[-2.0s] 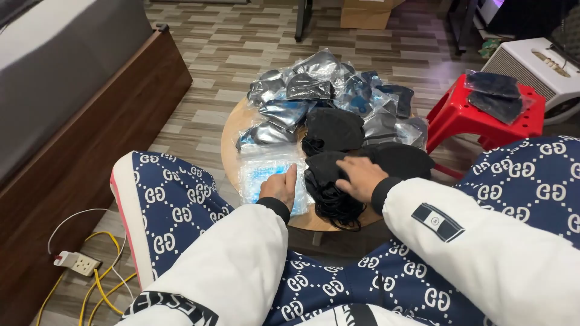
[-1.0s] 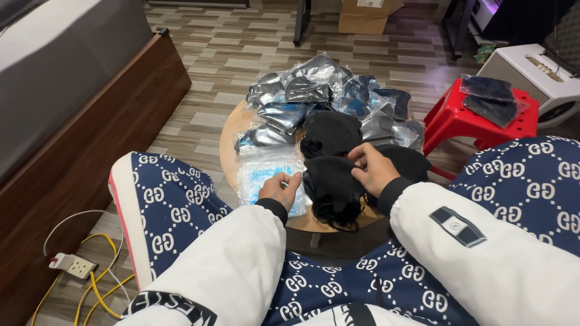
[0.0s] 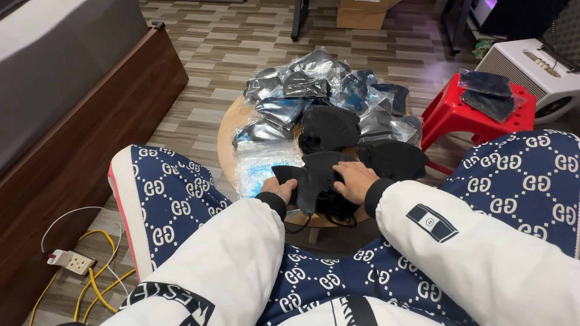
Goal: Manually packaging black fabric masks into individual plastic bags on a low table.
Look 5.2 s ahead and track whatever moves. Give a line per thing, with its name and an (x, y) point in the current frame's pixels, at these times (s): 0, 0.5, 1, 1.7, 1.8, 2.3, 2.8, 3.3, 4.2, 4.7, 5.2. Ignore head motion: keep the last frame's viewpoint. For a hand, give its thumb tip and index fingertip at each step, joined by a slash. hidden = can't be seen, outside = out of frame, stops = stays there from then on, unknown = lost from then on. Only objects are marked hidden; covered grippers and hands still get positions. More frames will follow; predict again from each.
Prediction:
black fabric mask stack: (299, 185) (298, 185) (299, 186) (296, 182) (293, 180) (301, 182) (318, 184) (323, 179) (300, 184) stops
black fabric mask: (326, 169) (326, 169) (326, 169) (335, 165) (340, 158) (323, 183) (324, 183) hidden hidden hidden hidden
left hand: (300, 179)/(289, 184) (298, 178)/(288, 180) (292, 178)/(284, 180) (291, 174)/(283, 179) (288, 171)/(280, 176) (310, 175)/(304, 180) (324, 153)/(311, 177) (294, 149)/(303, 145) (290, 171)/(282, 179) stops
right hand: (336, 182)/(334, 166) (337, 185)/(336, 181) (337, 184)/(336, 181) (352, 160)/(350, 145) (361, 154)/(361, 144) (338, 169)/(335, 163) (338, 171)/(339, 166) (343, 163)/(337, 167) (339, 175)/(337, 167) (336, 190)/(334, 181) (337, 186)/(335, 182)

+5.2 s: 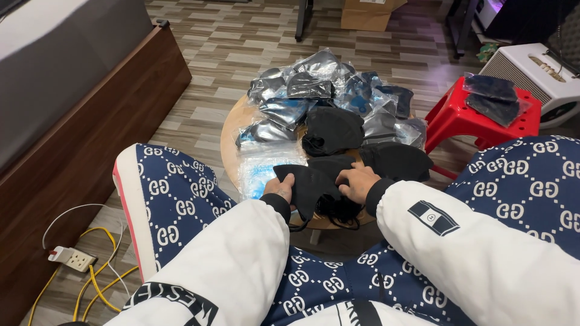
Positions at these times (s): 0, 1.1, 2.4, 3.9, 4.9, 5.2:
black fabric mask stack: (303, 184) (295, 177) (324, 180) (305, 180) (309, 174) (321, 178)
black fabric mask: (331, 171) (345, 165) (326, 179) hidden hidden hidden
left hand: (292, 173)/(283, 180) (284, 166)/(277, 173) (298, 149)/(306, 144) (296, 169)/(287, 175) (310, 162)/(302, 170) (315, 146)/(308, 168)
right hand: (340, 188)/(338, 183) (362, 148)/(359, 145) (341, 162)/(333, 167) (344, 180)/(349, 164) (344, 164)/(345, 157) (337, 167)/(341, 163)

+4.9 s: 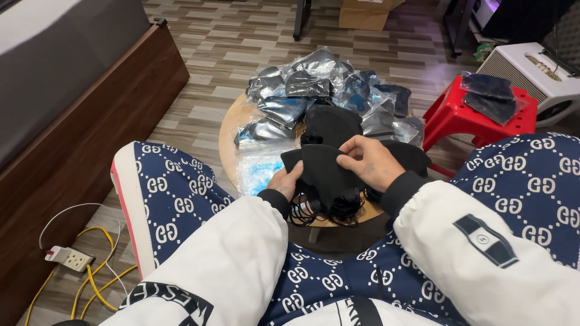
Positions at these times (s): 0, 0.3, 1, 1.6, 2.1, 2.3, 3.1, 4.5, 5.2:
black fabric mask stack: (306, 172) (318, 176) (324, 178) (304, 184) (302, 181) (301, 182) (307, 179) (327, 176) (335, 168)
black fabric mask: hidden hidden hidden (331, 170) (331, 170) (335, 174) (320, 181) (327, 176) hidden
left hand: (308, 160)/(300, 168) (312, 143)/(306, 166) (298, 144)/(309, 141) (296, 175)/(286, 179) (293, 171)/(282, 178) (291, 171)/(282, 177) (308, 170)/(304, 171) (300, 145)/(301, 149) (319, 177)/(311, 186)
right hand: (341, 161)/(343, 155) (334, 165)/(339, 161) (334, 162)/(331, 167) (341, 175)/(342, 173) (341, 187)/(339, 183) (346, 174)/(349, 170) (338, 165)/(336, 158) (342, 157)/(338, 163) (353, 150)/(352, 154)

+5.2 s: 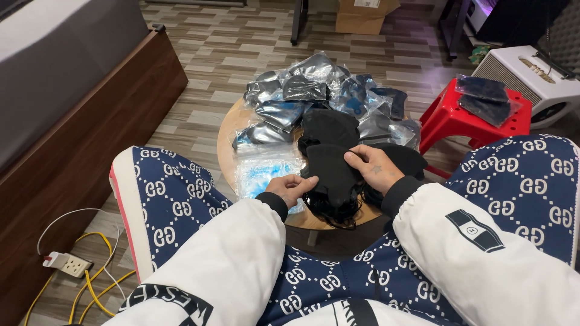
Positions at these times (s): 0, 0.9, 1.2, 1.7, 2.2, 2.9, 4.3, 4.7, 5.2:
black fabric mask stack: (330, 171) (301, 186) (299, 187) (298, 187) (289, 179) (307, 186) (316, 183) (297, 184) (288, 179)
black fabric mask: hidden (325, 173) (325, 173) (325, 173) (340, 169) (316, 185) (316, 183) hidden hidden
left hand: (315, 180)/(307, 189) (288, 177)/(282, 182) (290, 176)/(283, 181) (292, 176)/(282, 182) (285, 171)/(276, 177) (313, 177)/(310, 180) (306, 167)/(302, 172) (285, 172)/(276, 177) (276, 168)/(267, 175)
right hand: (348, 154)/(347, 157) (332, 171)/(334, 171) (333, 186)/(331, 185) (341, 183)/(342, 172) (360, 155)/(356, 150) (329, 171)/(334, 168) (328, 162)/(327, 173) (336, 187)/(335, 180) (334, 196)/(332, 190)

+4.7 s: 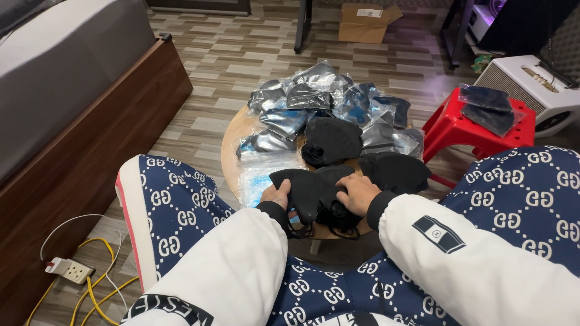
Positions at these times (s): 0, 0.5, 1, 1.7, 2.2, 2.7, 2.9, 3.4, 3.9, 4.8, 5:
black fabric mask stack: (301, 190) (292, 186) (294, 188) (296, 179) (312, 186) (321, 188) (324, 185) (319, 184) (295, 187) stops
black fabric mask: (333, 182) (333, 182) (333, 182) (341, 187) (321, 184) (322, 187) (324, 185) hidden hidden hidden hidden
left hand: (289, 178)/(280, 183) (280, 174)/(271, 181) (283, 176)/(271, 182) (286, 168)/(279, 173) (308, 173)/(307, 174) (310, 161)/(304, 169) (297, 148)/(305, 157) (286, 147)/(307, 146) (284, 177)/(277, 182) stops
right hand: (340, 194)/(339, 186) (338, 202)/(336, 197) (341, 192)/(346, 187) (360, 168)/(355, 162) (343, 171)/(345, 169) (339, 169)/(341, 167) (339, 165)/(334, 171) (335, 163)/(328, 173) (340, 187)/(341, 185) (337, 202)/(337, 194) (338, 198)/(336, 194)

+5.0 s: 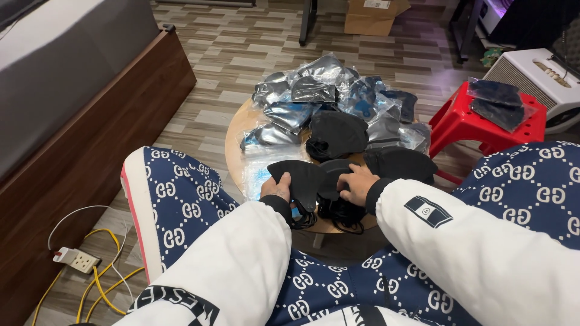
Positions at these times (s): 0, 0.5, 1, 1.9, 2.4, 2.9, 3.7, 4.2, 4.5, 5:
black fabric mask stack: (298, 181) (295, 178) (310, 179) (324, 185) (321, 179) (320, 182) (293, 173) (296, 174) (284, 169) (312, 177)
black fabric mask: (333, 177) (345, 181) (327, 183) (325, 185) hidden hidden hidden hidden hidden hidden
black fabric mask: hidden hidden hidden hidden hidden hidden (331, 174) (338, 178) (350, 166) (322, 176)
left hand: (287, 171)/(276, 176) (284, 171)/(274, 175) (309, 168)/(306, 167) (314, 161)/(307, 172) (292, 144)/(306, 141) (297, 159)/(299, 158) (279, 168)/(269, 172) (281, 167)/(271, 172) (272, 163)/(260, 170) (305, 165)/(301, 163)
right hand: (341, 193)/(338, 189) (362, 171)/(359, 156) (344, 168)/(343, 160) (343, 168)/(346, 165) (337, 165)/(335, 169) (334, 184)/(337, 175) (336, 191)/(337, 185) (350, 168)/(349, 164) (370, 152)/(368, 145) (340, 163)/(344, 158)

